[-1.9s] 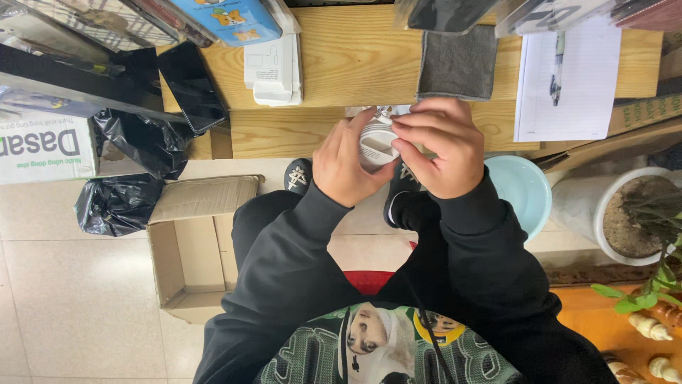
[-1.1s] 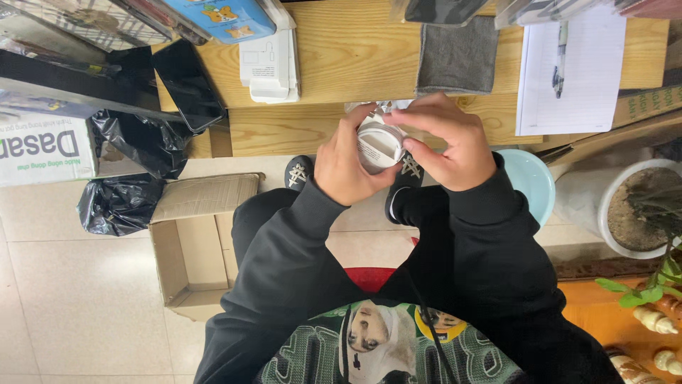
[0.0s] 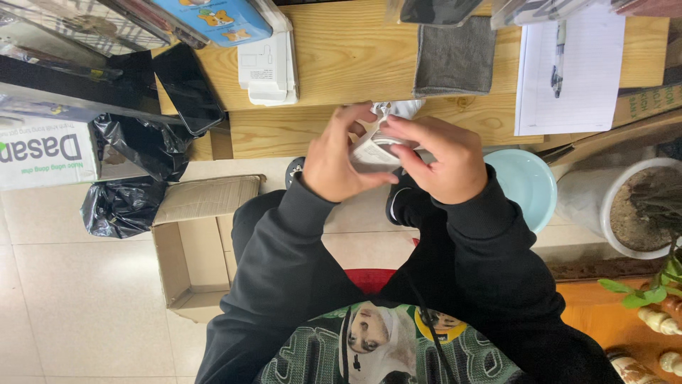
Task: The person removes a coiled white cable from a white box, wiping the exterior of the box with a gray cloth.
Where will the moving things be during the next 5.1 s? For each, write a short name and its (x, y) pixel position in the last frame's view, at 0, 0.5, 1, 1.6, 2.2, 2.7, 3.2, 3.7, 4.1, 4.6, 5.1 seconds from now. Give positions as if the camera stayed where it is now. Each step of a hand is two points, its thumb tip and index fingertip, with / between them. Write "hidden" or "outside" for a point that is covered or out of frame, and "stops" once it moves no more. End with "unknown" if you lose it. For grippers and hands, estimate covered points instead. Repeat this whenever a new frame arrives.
small white cardboard box: (373, 156) (366, 155) (367, 163) (367, 156) (363, 150) (365, 144) (368, 135) (367, 136) (374, 151) (372, 154) (375, 135)
coiled white cable: (388, 141) (389, 149) (390, 160) (388, 153) (385, 140) (386, 141) (376, 134) hidden hidden hidden hidden
left hand: (399, 181)/(368, 112) (378, 175)/(368, 155) (378, 186)/(373, 162) (375, 183)/(369, 155) (378, 175)/(370, 144) (385, 170)/(374, 138) (381, 158)/(367, 129) (372, 141)/(346, 111) (376, 153)/(354, 117) (372, 148)/(358, 130) (375, 153)/(365, 127)
right hand: (391, 145)/(384, 124) (408, 149)/(400, 144) (402, 176)/(401, 169) (403, 166)/(395, 153) (391, 162)/(391, 143) (390, 160)/(391, 127) (390, 152)/(396, 125) (389, 133)/(397, 121) (398, 138)/(405, 129) (392, 140)/(390, 126) (377, 150)/(396, 115)

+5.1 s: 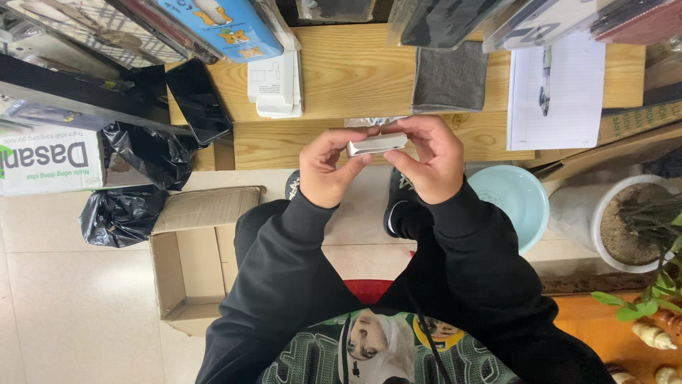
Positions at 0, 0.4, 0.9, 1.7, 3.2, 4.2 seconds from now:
small white cardboard box: (377, 145) (377, 153) (376, 144) (372, 144) (366, 134) (319, 129)
coiled white cable: hidden hidden hidden hidden (404, 137) (375, 134)
left hand: (377, 161)/(368, 138) (376, 160)/(370, 143) (379, 159)/(367, 126) (363, 165)/(360, 119) (383, 163)/(362, 119) (358, 152)/(346, 124)
right hand: (378, 159)/(397, 127) (382, 168)/(399, 134) (381, 157)/(399, 134) (382, 155)/(388, 142) (428, 133)/(421, 125) (389, 141)/(398, 129)

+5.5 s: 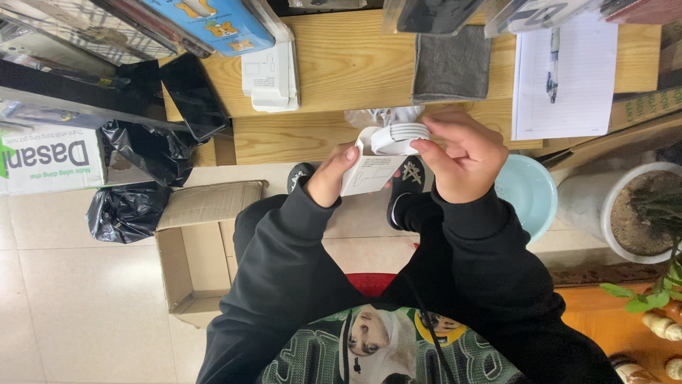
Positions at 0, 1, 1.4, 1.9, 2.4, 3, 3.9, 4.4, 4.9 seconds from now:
small white cardboard box: (372, 169) (371, 166) (366, 163) (367, 142) (372, 145) (371, 159) (373, 165) stops
coiled white cable: (399, 139) (383, 142) hidden hidden hidden hidden hidden hidden hidden
left hand: (364, 160)/(400, 165) (368, 163)/(389, 175) (366, 161)/(384, 175) (383, 177)/(370, 137) (369, 147)/(337, 110) (374, 153)/(340, 118) (372, 149)/(375, 147) (366, 154)/(373, 149) (381, 161)/(378, 152)
right hand: (414, 145)/(428, 126) (402, 143)/(396, 145) (388, 161)/(390, 131) (379, 154)/(391, 136) (387, 142)/(394, 125) (384, 149)/(395, 120) (393, 154)/(388, 149) (398, 152)/(390, 149) (402, 153)/(394, 152)

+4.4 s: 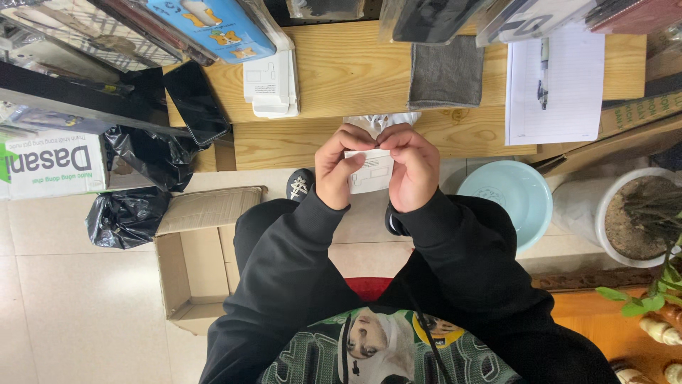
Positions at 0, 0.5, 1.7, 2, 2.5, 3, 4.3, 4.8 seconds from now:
small white cardboard box: (370, 171) (373, 171) (366, 154) (365, 137) (337, 134) (350, 139) (371, 150) (343, 127)
gray cloth: (445, 73) (445, 73) (445, 73) (445, 73) (444, 78) (446, 121) (392, 138) (338, 164)
left hand: (364, 158)/(370, 154) (378, 165)/(376, 157) (367, 141)/(364, 134) (386, 160)/(362, 121) (352, 143)/(342, 109) (362, 171)/(356, 115) (359, 172)/(375, 138) (315, 125)/(352, 104)
right hand: (395, 157)/(387, 154) (399, 158)/(391, 157) (381, 142)/(381, 135) (375, 137)/(378, 126) (447, 83)/(484, 69) (436, 145)/(447, 124) (413, 143)/(404, 133) (327, 200)/(320, 171)

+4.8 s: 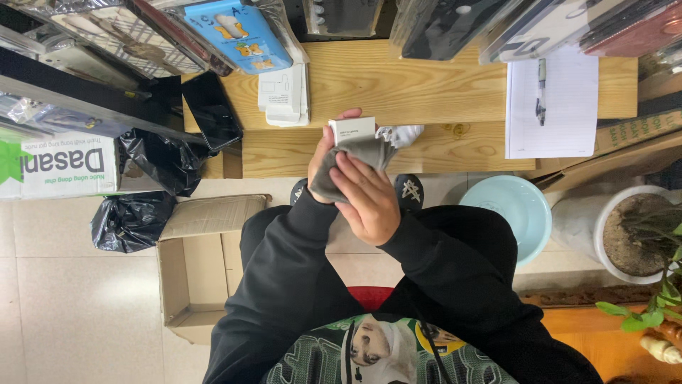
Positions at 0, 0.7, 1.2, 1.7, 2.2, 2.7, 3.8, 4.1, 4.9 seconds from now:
small white cardboard box: (354, 135) (345, 137) (366, 157) (353, 141) (360, 148) (342, 137) (341, 139) (365, 167) (362, 133)
gray cloth: (352, 167) (402, 151) (393, 144) (388, 155) (383, 150) (351, 159) (345, 162) (371, 151) (389, 150)
left hand: (328, 133)/(362, 114) (333, 128)/(331, 112) (362, 153)/(358, 136) (357, 141)/(344, 120) (338, 131)/(361, 115) (320, 123)/(356, 115) (324, 127)/(329, 137) (351, 140)/(352, 144) (378, 148)/(332, 129)
right hand: (337, 204)/(331, 176) (413, 165)/(409, 139) (401, 156)/(388, 128) (393, 159)/(385, 138) (384, 155)/(378, 134) (338, 207)/(329, 177) (348, 195)/(339, 169) (380, 167)/(368, 142) (404, 150)/(397, 132)

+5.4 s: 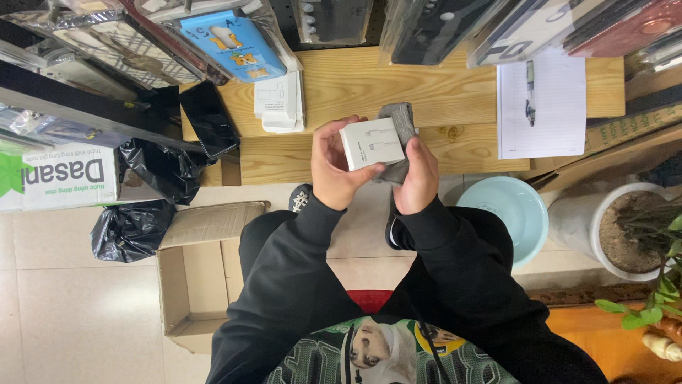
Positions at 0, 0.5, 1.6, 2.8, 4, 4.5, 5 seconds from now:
small white cardboard box: (372, 144) (371, 144) (348, 146) (335, 133) (347, 129) (356, 116) (362, 78)
gray cloth: (397, 142) (398, 141) (365, 138) (411, 134) (449, 119) (490, 100) (486, 108)
left hand: (386, 173)/(343, 130) (384, 173)/(352, 124) (342, 161)/(345, 121) (317, 133)/(324, 118) (344, 147)/(330, 109) (352, 129)/(330, 93) (375, 103)/(352, 54)
right hand: (414, 147)/(401, 131) (413, 140)/(403, 127) (351, 186)/(347, 155) (436, 147)/(429, 136) (487, 106)/(476, 104) (545, 97)/(517, 97) (541, 103)/(516, 103)

